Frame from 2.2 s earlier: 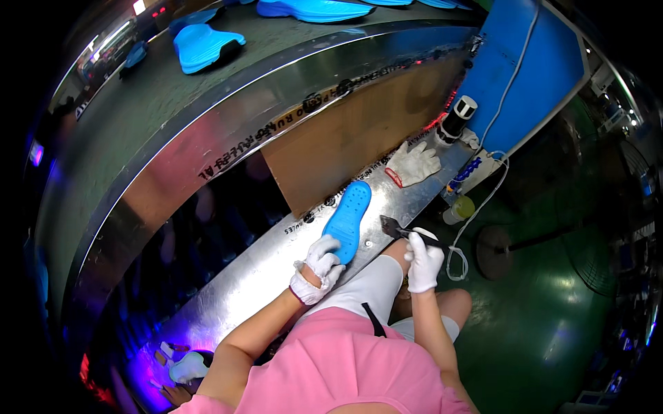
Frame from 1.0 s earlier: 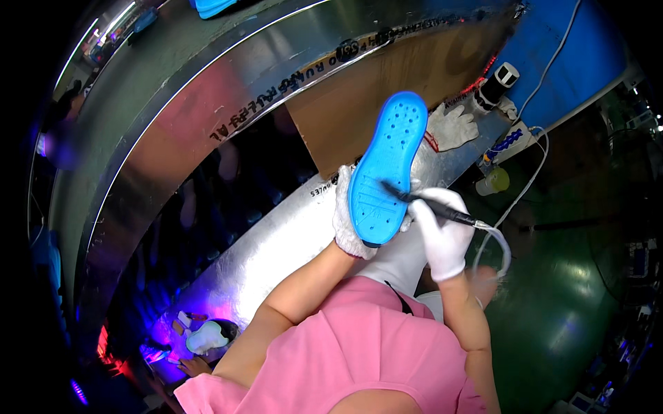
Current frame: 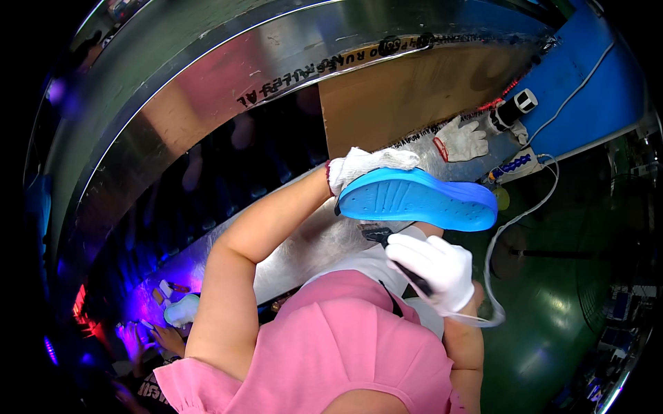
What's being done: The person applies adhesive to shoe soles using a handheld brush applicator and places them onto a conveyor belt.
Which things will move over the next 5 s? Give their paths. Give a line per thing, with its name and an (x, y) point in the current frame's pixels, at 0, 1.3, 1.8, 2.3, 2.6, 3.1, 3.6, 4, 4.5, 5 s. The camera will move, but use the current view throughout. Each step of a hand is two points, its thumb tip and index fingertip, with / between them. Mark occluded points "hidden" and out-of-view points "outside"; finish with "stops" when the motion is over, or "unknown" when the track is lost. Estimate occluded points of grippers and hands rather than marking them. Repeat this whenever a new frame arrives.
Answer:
black brush applicator with tube: (406, 265) (458, 259) (450, 254) (441, 213) (443, 224) (434, 216) (391, 219) (396, 212) (482, 224) (415, 186)
blue shoe sole: (416, 201) outside outside stops
blue shoe sole: hidden hidden hidden hidden hidden (38, 204) (38, 204) (40, 200) (347, 141) (390, 180)
left hand: (392, 166)/(408, 159) (120, 68)/outside (431, 1)/outside (427, 18)/outside (517, 30)/(509, 2) outside (49, 232)/(42, 220) (52, 203)/(50, 201) (350, 242)/(356, 244) (357, 176)/(385, 189)
right hand: (408, 259)/(402, 246) (444, 273)/(462, 247) (433, 261)/(450, 242) (437, 219)/(444, 207) (438, 227)/(443, 216) (426, 220)/(431, 209) (387, 224)/(391, 210) (393, 218)/(398, 203) (477, 218)/(481, 210) (406, 183)/(411, 188)

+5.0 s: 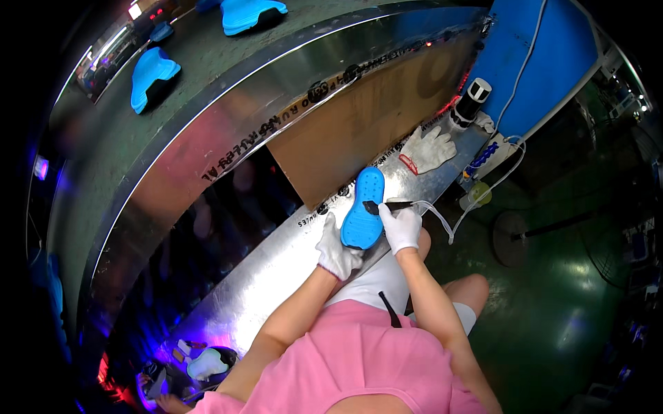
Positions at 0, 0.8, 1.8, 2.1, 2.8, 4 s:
black brush applicator with tube: (392, 207) (377, 261) (401, 253) (408, 264) (417, 236) (391, 257)
blue shoe sole: (364, 208) (369, 197) (399, 221) (394, 211) (399, 184) (197, 41)
left hand: (334, 212)/(363, 217) (330, 202)/(390, 208) (369, 205)/(379, 205) (360, 230)/(377, 188) (340, 180)/(391, 181) (66, 270)/(64, 272)
right hand: (382, 207)/(389, 210) (374, 253)/(377, 244) (391, 266)/(389, 251) (402, 265)/(397, 254) (403, 239)/(406, 227) (383, 263)/(388, 246)

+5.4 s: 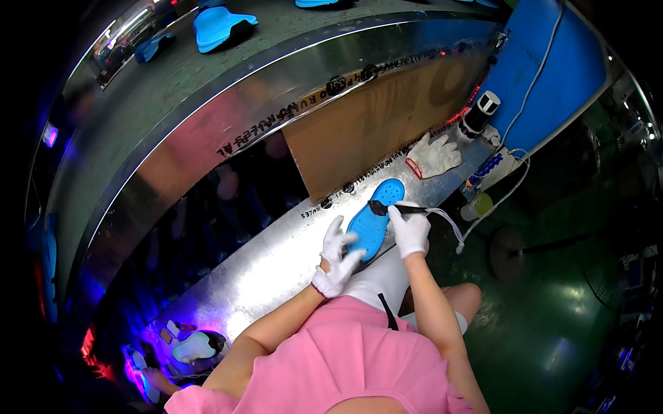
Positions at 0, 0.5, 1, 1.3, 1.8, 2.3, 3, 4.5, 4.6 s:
black brush applicator with tube: (399, 209) (388, 252) (391, 243) (382, 266) (389, 252) (382, 260) (401, 269) (439, 232) (435, 231)
blue shoe sole: (374, 219) (373, 212) (381, 206) (377, 196) (393, 198) (397, 222) (386, 214) (162, 69) (162, 69)
left hand: (354, 251)/(352, 239) (351, 206)/(384, 211) (337, 201)/(387, 201) (333, 186)/(390, 188) (345, 166)/(391, 184) (369, 193)/(376, 196) (363, 192)/(385, 181) (235, 96)/(206, 61) (242, 86)/(207, 51)
right hand: (392, 209)/(395, 207) (379, 245)/(383, 238) (388, 239)/(394, 230) (377, 255)/(382, 247) (378, 259)/(381, 246) (379, 271)/(373, 258) (400, 279)/(383, 264) (437, 241)/(435, 217) (434, 243)/(432, 219)

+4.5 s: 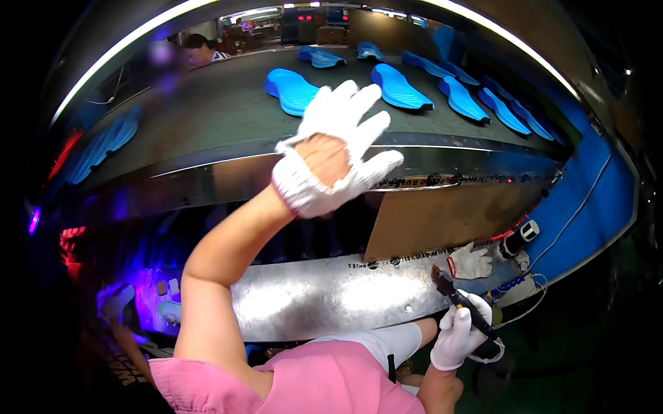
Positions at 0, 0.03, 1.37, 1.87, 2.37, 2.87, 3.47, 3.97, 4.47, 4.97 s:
black brush applicator with tube: (464, 305) (462, 304) (447, 298) (445, 308) (414, 300) (444, 300) (429, 306) (416, 319) (426, 330) (449, 314)
blue shoe sole: (124, 129) (124, 129) (175, 127) (401, 287) (401, 281) (416, 275) (426, 268) (427, 295) (422, 294) (428, 271)
left hand: (386, 155)/(374, 118) (389, 150)/(374, 109) (184, 161)/(179, 153) (376, 327)/(380, 322) (378, 276)/(405, 289) (387, 271)/(422, 292) (393, 246)/(427, 268) (414, 267)/(420, 284) (401, 262)/(411, 263) (403, 241)/(432, 265)
right hand: (462, 310)/(465, 295) (459, 310)/(462, 295) (446, 300)/(449, 291) (444, 307)/(445, 305) (405, 297)/(410, 296) (417, 302)/(424, 296) (414, 309)/(421, 302) (402, 324)/(406, 312) (418, 332)/(418, 316) (434, 314)/(441, 305)

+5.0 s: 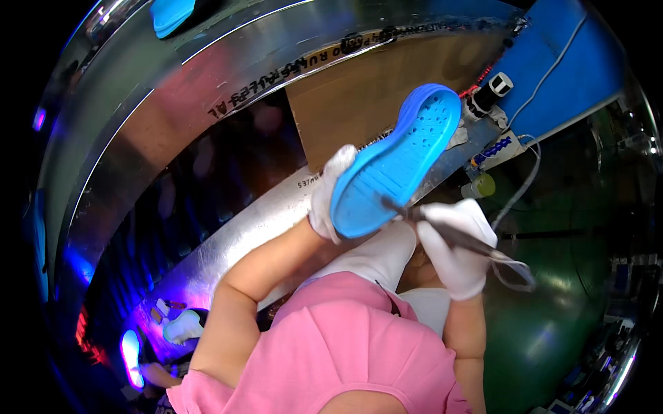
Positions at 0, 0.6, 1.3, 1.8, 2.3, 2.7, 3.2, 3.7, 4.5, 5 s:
black brush applicator with tube: (443, 230) (475, 254) (405, 238) (426, 232) (467, 218) (395, 186) (386, 232) (407, 217) (393, 238) (408, 242)
blue shoe sole: (397, 162) (174, 22) outside stops
blue shoe sole: hidden hidden (43, 221) (47, 204) (370, 172) (366, 183) (385, 189) (380, 172) (404, 203) (394, 191)
left hand: (348, 141)/(399, 157) (79, 63)/outside (46, 235)/(46, 240) (49, 204)/(45, 202) (365, 243)/(365, 240) (333, 181)/(366, 184) (346, 184)/(391, 185) (334, 159)/(396, 168) (377, 167)/(383, 171) (388, 156)/(405, 157)
right hand: (423, 231)/(429, 221) (479, 274)/(480, 237) (398, 243)/(404, 228) (426, 235)/(426, 219) (460, 211)/(461, 204) (382, 185)/(387, 190) (380, 216)/(385, 209) (396, 221)/(404, 210) (381, 250)/(381, 237) (398, 252)/(390, 237)

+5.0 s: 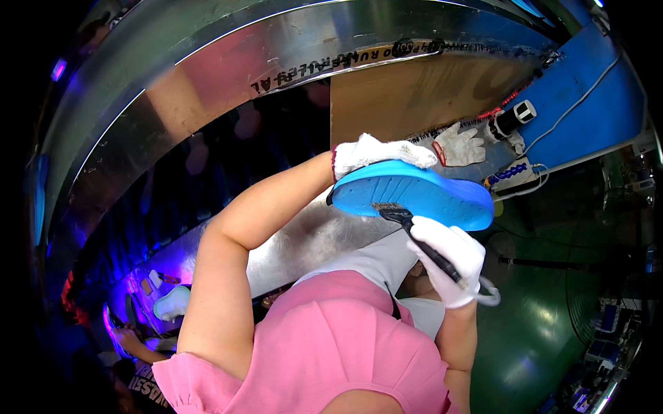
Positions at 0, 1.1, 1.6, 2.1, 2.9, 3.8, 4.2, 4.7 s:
black brush applicator with tube: (425, 244) (465, 261) (454, 241) (426, 228) (423, 228) (460, 216) (442, 208) (408, 222)
blue shoe sole: (411, 196) (246, 45) outside stops
blue shoe sole: hidden hidden hidden hidden hidden (160, 97) (393, 188) (389, 182)
left hand: (411, 161)/(427, 164) (140, 32)/outside (471, 39)/(424, 1) (224, 23)/outside (42, 222)/(43, 222) (196, 236)/(196, 210) (372, 236)/(373, 223) (362, 179)/(395, 188)
right hand: (412, 253)/(409, 237) (448, 282)/(469, 251) (447, 252)/(459, 233) (413, 236)/(427, 218) (410, 236)/(418, 219) (457, 217)/(457, 208) (443, 208)/(443, 204) (397, 218)/(403, 213)

